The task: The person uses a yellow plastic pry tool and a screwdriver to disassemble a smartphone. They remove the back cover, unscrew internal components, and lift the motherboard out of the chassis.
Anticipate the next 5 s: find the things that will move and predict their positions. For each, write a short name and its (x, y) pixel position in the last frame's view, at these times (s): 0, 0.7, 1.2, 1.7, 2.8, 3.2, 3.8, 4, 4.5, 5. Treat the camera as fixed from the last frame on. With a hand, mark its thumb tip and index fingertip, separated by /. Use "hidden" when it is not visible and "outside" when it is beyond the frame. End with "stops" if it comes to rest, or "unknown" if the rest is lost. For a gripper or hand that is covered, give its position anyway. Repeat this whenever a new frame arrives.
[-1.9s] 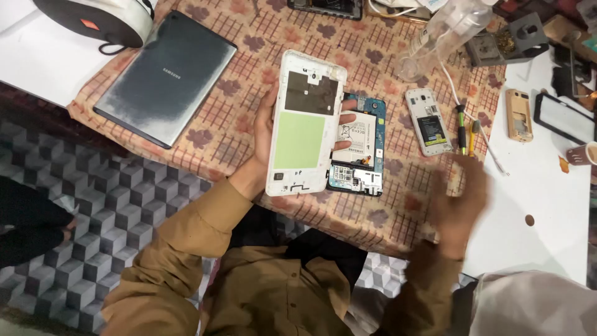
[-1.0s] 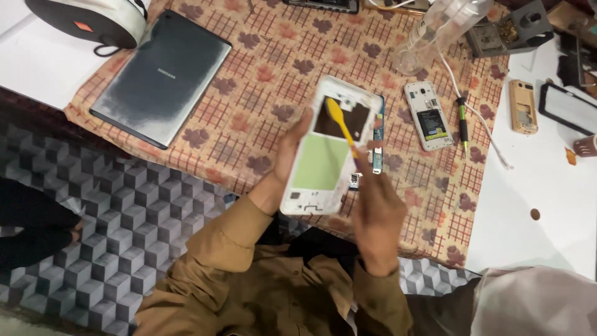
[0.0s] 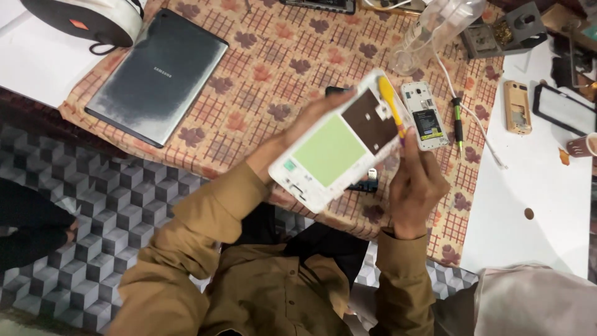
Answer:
white back cover with green and brown patches: (338, 142) (317, 140) (312, 129) (308, 83) (315, 91) (318, 95) (328, 100) (336, 112) (341, 133) (324, 139)
yellow and purple toothbrush: (399, 126) (403, 154) (398, 155) (381, 182) (357, 155) (324, 195) (323, 199) (318, 186) (364, 105) (360, 116)
left hand: (349, 92)/(375, 115) (332, 86)/(374, 116) (316, 77)/(353, 94) (268, 48)/(327, 36) (270, 63)/(331, 51) (269, 52)/(343, 46) (279, 61)/(347, 54) (297, 71)/(363, 69) (312, 83)/(360, 98) (313, 93)/(342, 85)
right hand: (409, 149)/(411, 130) (415, 176)/(415, 154) (411, 181)/(409, 157) (373, 211)/(379, 190) (354, 181)/(361, 160) (337, 219)/(334, 198) (341, 221)/(329, 197) (337, 210)/(328, 186) (378, 134)/(375, 112) (371, 144)/(370, 123)

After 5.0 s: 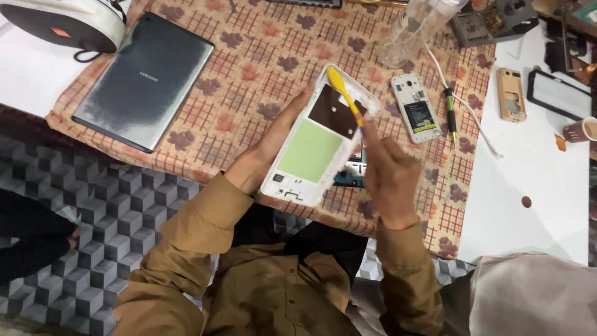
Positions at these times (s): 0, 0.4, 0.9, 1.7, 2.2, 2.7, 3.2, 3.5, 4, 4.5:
white back cover with green and brown patches: (320, 136) (297, 122) (265, 86) (275, 105) (272, 121) (270, 128) stops
yellow and purple toothbrush: (355, 112) (370, 119) (318, 182) (364, 186) (460, 160) stops
opened phone with blue board and white battery: (353, 168) (353, 168) (353, 168) (353, 168) (353, 168) (353, 168) (357, 139) (358, 136) (373, 133) (364, 150)
left hand: (306, 91)/(337, 81) (273, 73)/(319, 76) (207, 49)/(269, 31) (236, 63)/(286, 56) (263, 83)/(259, 48) (282, 104)/(276, 57) (339, 118)/(350, 87) (345, 106)/(343, 87) (345, 110)/(329, 93) (334, 106)/(321, 105)
right hand: (368, 141)/(366, 120) (379, 147)/(378, 125) (322, 210)/(325, 186) (365, 200)/(363, 199) (448, 174)/(468, 156) (315, 186)/(363, 145) (346, 188)/(379, 149) (351, 186)/(381, 156) (409, 167)/(415, 157) (377, 197)/(411, 156)

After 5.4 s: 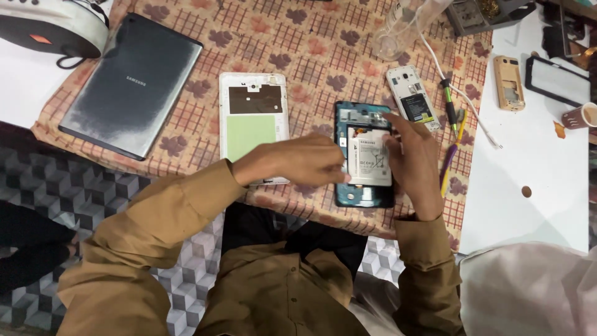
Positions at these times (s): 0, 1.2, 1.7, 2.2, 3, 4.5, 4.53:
opened phone with blue board and white battery: (365, 154) (354, 155) stops
left hand: (349, 182)/(314, 177) (330, 137)/(327, 109) (328, 140)/(327, 106) (330, 133)/(329, 110) stops
right hand: (387, 138)/(388, 114) (359, 124)/(361, 102) (359, 123)/(364, 102) (357, 124)/(357, 101) (370, 217)/(383, 193) (458, 111)/(459, 105) (455, 112)/(457, 104)

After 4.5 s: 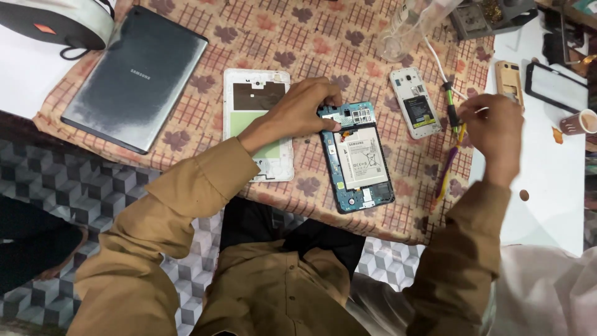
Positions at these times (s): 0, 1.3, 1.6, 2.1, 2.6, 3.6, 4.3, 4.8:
opened phone with blue board and white battery: (356, 157) (355, 159) (354, 158) (350, 146) (348, 134) (347, 135) (348, 133) (350, 128)
green and black screwdriver: (451, 109) (396, 245) (377, 255) (368, 250) (370, 231) (368, 231) (371, 228) (380, 218)
left hand: (338, 132)/(335, 110) (337, 134)/(334, 112) (336, 133)/(333, 111) (327, 119)/(325, 101) (322, 108)/(319, 88) (322, 110)/(319, 90) (323, 112)/(317, 90) (322, 109)/(315, 85)
right hand: (463, 114)/(465, 105) (384, 240)/(396, 237) (369, 246)/(375, 236) (364, 238)/(367, 229) (367, 220)/(367, 211) (363, 222)/(362, 210) (365, 219)/(366, 208) (372, 208)/(374, 199)

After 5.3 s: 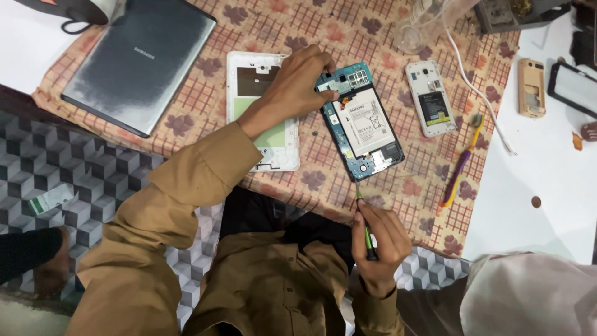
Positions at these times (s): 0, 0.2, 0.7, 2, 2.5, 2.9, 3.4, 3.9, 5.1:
green and black screwdriver: (365, 224) (362, 222) (357, 215) (339, 196) (347, 202) (346, 203) (346, 202) (343, 193) (404, 173)
left hand: (334, 97)/(329, 74) (334, 98)/(328, 76) (332, 99)/(328, 75) (334, 98)/(329, 74) (335, 98)/(330, 74) (333, 98)/(328, 75) (334, 98)/(329, 74) (332, 103)/(327, 79) (352, 170)/(370, 151)
right hand: (363, 211)/(364, 203) (360, 211)/(361, 203) (352, 201)/(353, 191) (334, 188)/(337, 175) (342, 192)/(346, 180) (342, 193)/(346, 181) (341, 191)/(345, 180) (340, 186)/(343, 173) (373, 182)/(391, 171)

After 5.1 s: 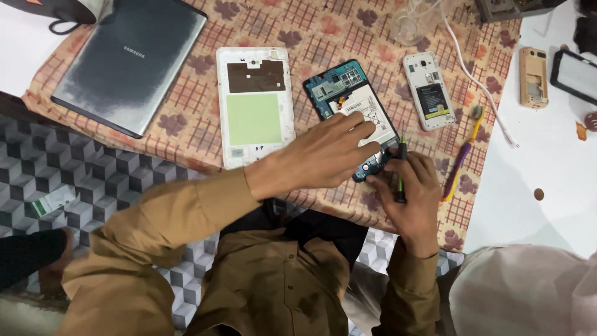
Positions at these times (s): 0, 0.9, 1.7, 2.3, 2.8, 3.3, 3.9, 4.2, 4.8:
opened phone with blue board and white battery: (354, 117) (356, 123) (351, 121) (342, 128) (343, 124) (341, 123) (340, 122) (338, 119) (352, 110)
green and black screwdriver: (402, 168) (403, 161) (387, 164) (367, 174) (367, 172) (366, 170) (364, 169) (367, 165) (397, 151)
left hand: (349, 166)/(367, 146) (340, 142)/(330, 95) (321, 99)/(313, 81) (329, 102)/(324, 68) (317, 89)/(326, 45) (320, 90)/(320, 50) (326, 93)/(319, 67) (319, 99)/(319, 29) (321, 130)/(321, 53)
right hand: (371, 178)/(389, 166) (382, 175)/(393, 164) (379, 181)/(377, 169) (352, 185)/(359, 175) (348, 181)/(359, 175) (348, 181)/(355, 171) (349, 179)/(354, 170) (354, 178)/(357, 167) (392, 175)/(388, 153)

